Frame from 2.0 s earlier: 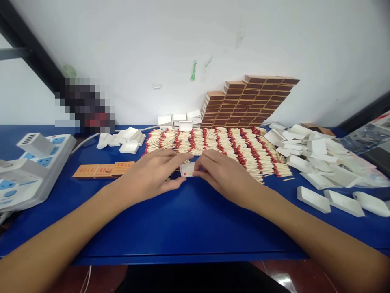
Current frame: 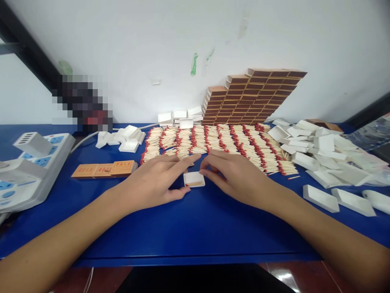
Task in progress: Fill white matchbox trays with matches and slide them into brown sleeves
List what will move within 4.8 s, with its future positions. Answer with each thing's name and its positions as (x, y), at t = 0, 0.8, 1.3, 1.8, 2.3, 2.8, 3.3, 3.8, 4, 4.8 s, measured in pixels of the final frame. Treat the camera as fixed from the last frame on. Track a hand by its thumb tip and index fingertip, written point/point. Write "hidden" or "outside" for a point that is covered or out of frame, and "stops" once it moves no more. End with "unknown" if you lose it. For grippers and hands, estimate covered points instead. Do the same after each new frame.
white matchbox tray: (194, 179) (193, 177) (192, 176) (192, 175) (194, 177) (194, 178) (193, 179) (186, 192) (191, 193) (190, 184)
red-tipped match: hidden (212, 157) (211, 156) (211, 156) (210, 158) (194, 175) (194, 180) hidden hidden hidden
left hand: (187, 184)/(199, 156) (186, 181)/(197, 156) (185, 181)/(196, 156) (185, 180)/(196, 156) (187, 182)/(198, 158) (187, 184)/(197, 160) (188, 184)/(200, 159) (179, 196)/(186, 180) (183, 200)/(189, 186) (183, 190)/(187, 176)
right hand: (204, 169)/(205, 172) (219, 155)/(221, 155) (218, 155)/(218, 156) (218, 155)/(219, 159) (215, 157)/(218, 160) (203, 173)/(203, 175) (199, 178)/(202, 179) (195, 169)/(191, 167) (191, 168)/(192, 168) (206, 168)/(206, 169)

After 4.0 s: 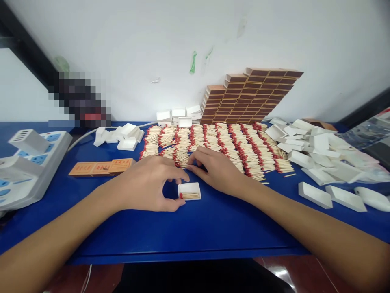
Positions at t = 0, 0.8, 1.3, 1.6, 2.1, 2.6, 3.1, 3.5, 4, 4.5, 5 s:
white matchbox tray: (190, 191) (188, 182) (188, 181) (188, 181) (190, 178) (189, 178) (189, 178) (189, 177) (188, 177) (188, 179) (190, 181)
red-tipped match: hidden hidden hidden hidden (199, 166) (199, 166) (197, 168) (196, 167) (195, 169) (189, 178) hidden
left hand: (182, 198)/(187, 184) (182, 188)/(186, 174) (181, 187)/(189, 170) (181, 187)/(190, 168) (182, 183)/(193, 166) (182, 181)/(193, 164) (181, 180)/(193, 160) (181, 180)/(193, 161) (181, 179)/(192, 160) (184, 181)/(194, 161) (183, 185)/(192, 166)
right hand: (189, 166)/(191, 167) (204, 166)/(204, 168) (201, 166)/(199, 166) (201, 166)/(202, 168) (205, 163)/(209, 167) (205, 163)/(208, 166) (203, 165)/(206, 168) (203, 167)/(206, 168) (202, 169)/(205, 170) (195, 176)/(197, 179) (201, 165)/(197, 164)

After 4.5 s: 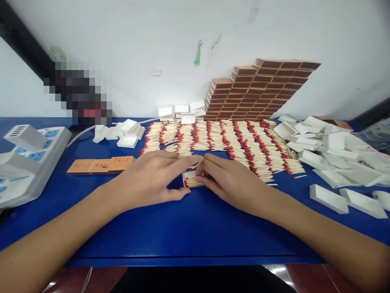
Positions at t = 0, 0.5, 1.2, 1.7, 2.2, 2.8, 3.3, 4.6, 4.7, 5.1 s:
red-tipped match: hidden hidden hidden (203, 164) (193, 179) hidden hidden hidden hidden hidden
right hand: (199, 176)/(201, 179) (205, 164)/(201, 163) (202, 170)/(205, 171) (209, 162)/(212, 164) (201, 176)/(203, 179) (200, 167)/(204, 169) (207, 165)/(210, 168) (201, 167)/(205, 171) stops

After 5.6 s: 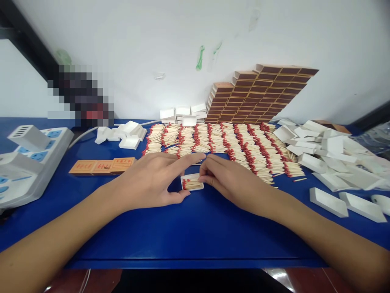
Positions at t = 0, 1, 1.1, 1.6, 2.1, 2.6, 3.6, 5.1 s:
red-tipped match: hidden (199, 167) (199, 167) (198, 168) (193, 179) (192, 179) hidden hidden
right hand: (201, 175)/(205, 178) (207, 166)/(210, 169) (207, 167)/(210, 169) (207, 166)/(210, 170) (204, 176)/(202, 178) (203, 174)/(200, 177) (201, 163)/(195, 165) (202, 175)/(203, 178)

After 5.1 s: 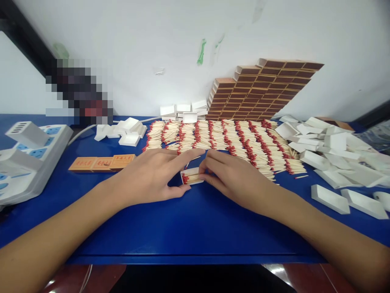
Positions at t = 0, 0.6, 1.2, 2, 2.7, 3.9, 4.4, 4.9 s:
red-tipped match: hidden hidden (200, 165) (192, 175) hidden hidden hidden hidden
red-tipped match: hidden hidden hidden hidden (190, 165) (192, 176) (193, 177) (196, 177)
right hand: (203, 172)/(204, 175) (200, 165)/(194, 166) (202, 163)/(207, 166) (201, 176)/(203, 176) (197, 163)/(196, 164) (201, 171)/(202, 174) (204, 171)/(204, 174) (205, 168)/(208, 172)

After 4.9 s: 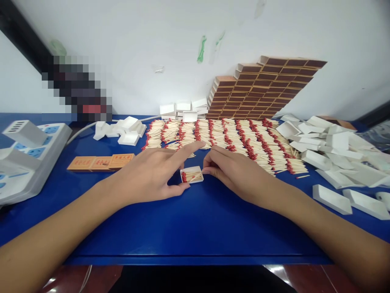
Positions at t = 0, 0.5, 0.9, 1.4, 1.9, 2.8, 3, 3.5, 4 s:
red-tipped match: hidden hidden hidden hidden hidden (217, 151) (213, 154) (207, 167) (199, 169)
left hand: (184, 180)/(201, 145) (184, 179)/(203, 145) (184, 180)/(203, 145) (185, 180)/(203, 146) (184, 179)/(204, 146) (184, 179)/(202, 147) (183, 178)/(203, 147) (185, 179)/(202, 147) (189, 182)/(184, 172)
right hand: (205, 168)/(208, 171) (208, 171)/(210, 174) (206, 169)/(204, 173) (201, 175)/(200, 179) (208, 168)/(204, 171) (221, 149)/(222, 153) (217, 152)/(220, 156) (210, 166)/(213, 168) (206, 165)/(209, 169)

